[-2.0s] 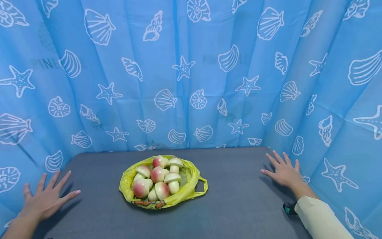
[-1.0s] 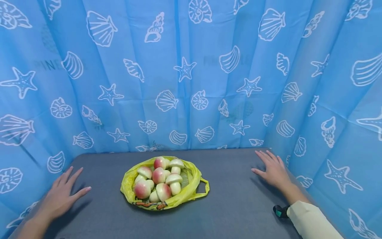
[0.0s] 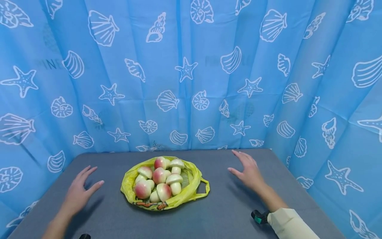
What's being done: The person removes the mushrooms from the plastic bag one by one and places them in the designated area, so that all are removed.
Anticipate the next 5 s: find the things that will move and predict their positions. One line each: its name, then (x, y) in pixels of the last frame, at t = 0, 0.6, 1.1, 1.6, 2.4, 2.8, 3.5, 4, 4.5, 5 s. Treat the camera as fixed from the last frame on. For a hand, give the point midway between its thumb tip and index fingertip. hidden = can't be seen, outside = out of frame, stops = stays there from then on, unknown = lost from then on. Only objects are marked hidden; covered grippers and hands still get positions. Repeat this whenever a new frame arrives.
white toy mushroom: (175, 183) (175, 183) (175, 183) (175, 183) (175, 183) (175, 183) (175, 183) (175, 184) (178, 181) (186, 170)
left hand: (103, 174) (117, 169) (126, 168) (132, 172) (137, 180) (138, 182) stops
right hand: (234, 160) (219, 163) (207, 161) (193, 155) (184, 163) (178, 172) (175, 183) (175, 183) (179, 179) (188, 169)

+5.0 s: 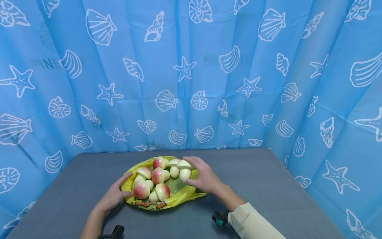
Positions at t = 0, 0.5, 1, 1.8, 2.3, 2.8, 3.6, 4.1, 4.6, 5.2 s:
white toy mushroom: (185, 170) (198, 165) (210, 164) (211, 161) (210, 158) (209, 155) stops
right hand: (187, 169) (199, 165) (212, 163) (213, 160) (212, 156) (212, 153) (212, 151) (214, 149) (212, 144) (197, 142)

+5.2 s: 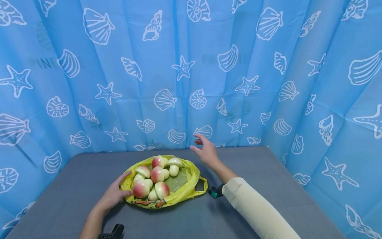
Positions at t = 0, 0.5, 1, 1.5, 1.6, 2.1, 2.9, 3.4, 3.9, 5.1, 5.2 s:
white toy mushroom: (174, 166) (174, 166) (174, 166) (174, 166) (174, 167) (174, 167) (177, 162) (184, 154) (195, 158) (215, 168) (215, 168)
right hand: (196, 141) (182, 146) (174, 157) (176, 160) (176, 160) (176, 161) (179, 156) (187, 149) (198, 154) (219, 162) (220, 162)

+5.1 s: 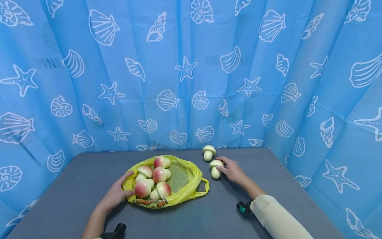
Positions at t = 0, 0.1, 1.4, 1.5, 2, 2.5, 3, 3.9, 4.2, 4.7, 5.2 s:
white toy mushroom: (216, 169) (217, 168) (223, 157) stops
right hand: (220, 163) (222, 162) (228, 151) (228, 151) (229, 150) (228, 149) (228, 150) (224, 150) (216, 149) (201, 149) (187, 158)

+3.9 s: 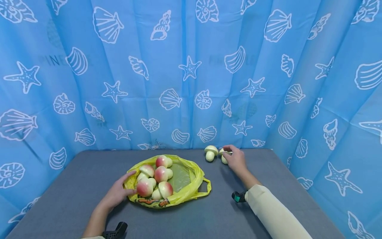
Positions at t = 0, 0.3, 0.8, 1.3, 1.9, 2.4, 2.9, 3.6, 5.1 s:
pink-capped toy mushroom: (163, 174) (163, 174) (163, 174) (163, 174) (163, 174) (163, 174) (163, 174) (162, 175) (186, 161)
right hand: (227, 150) (218, 149) (203, 149) (189, 158) (178, 168) (170, 168) (164, 170) (164, 173) (189, 159)

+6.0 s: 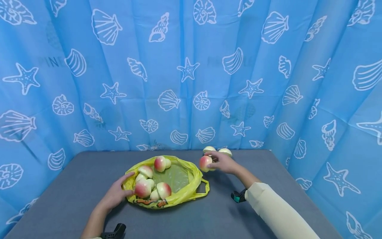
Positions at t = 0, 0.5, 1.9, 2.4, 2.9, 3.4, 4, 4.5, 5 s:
pink-capped toy mushroom: (207, 163) (220, 167) (243, 165) (244, 162) (244, 162) (243, 162) (244, 160) (242, 157) (239, 156)
right hand: (209, 160) (223, 164) (246, 160) (248, 156) (249, 158) (249, 162) (250, 160) (248, 157) (246, 156)

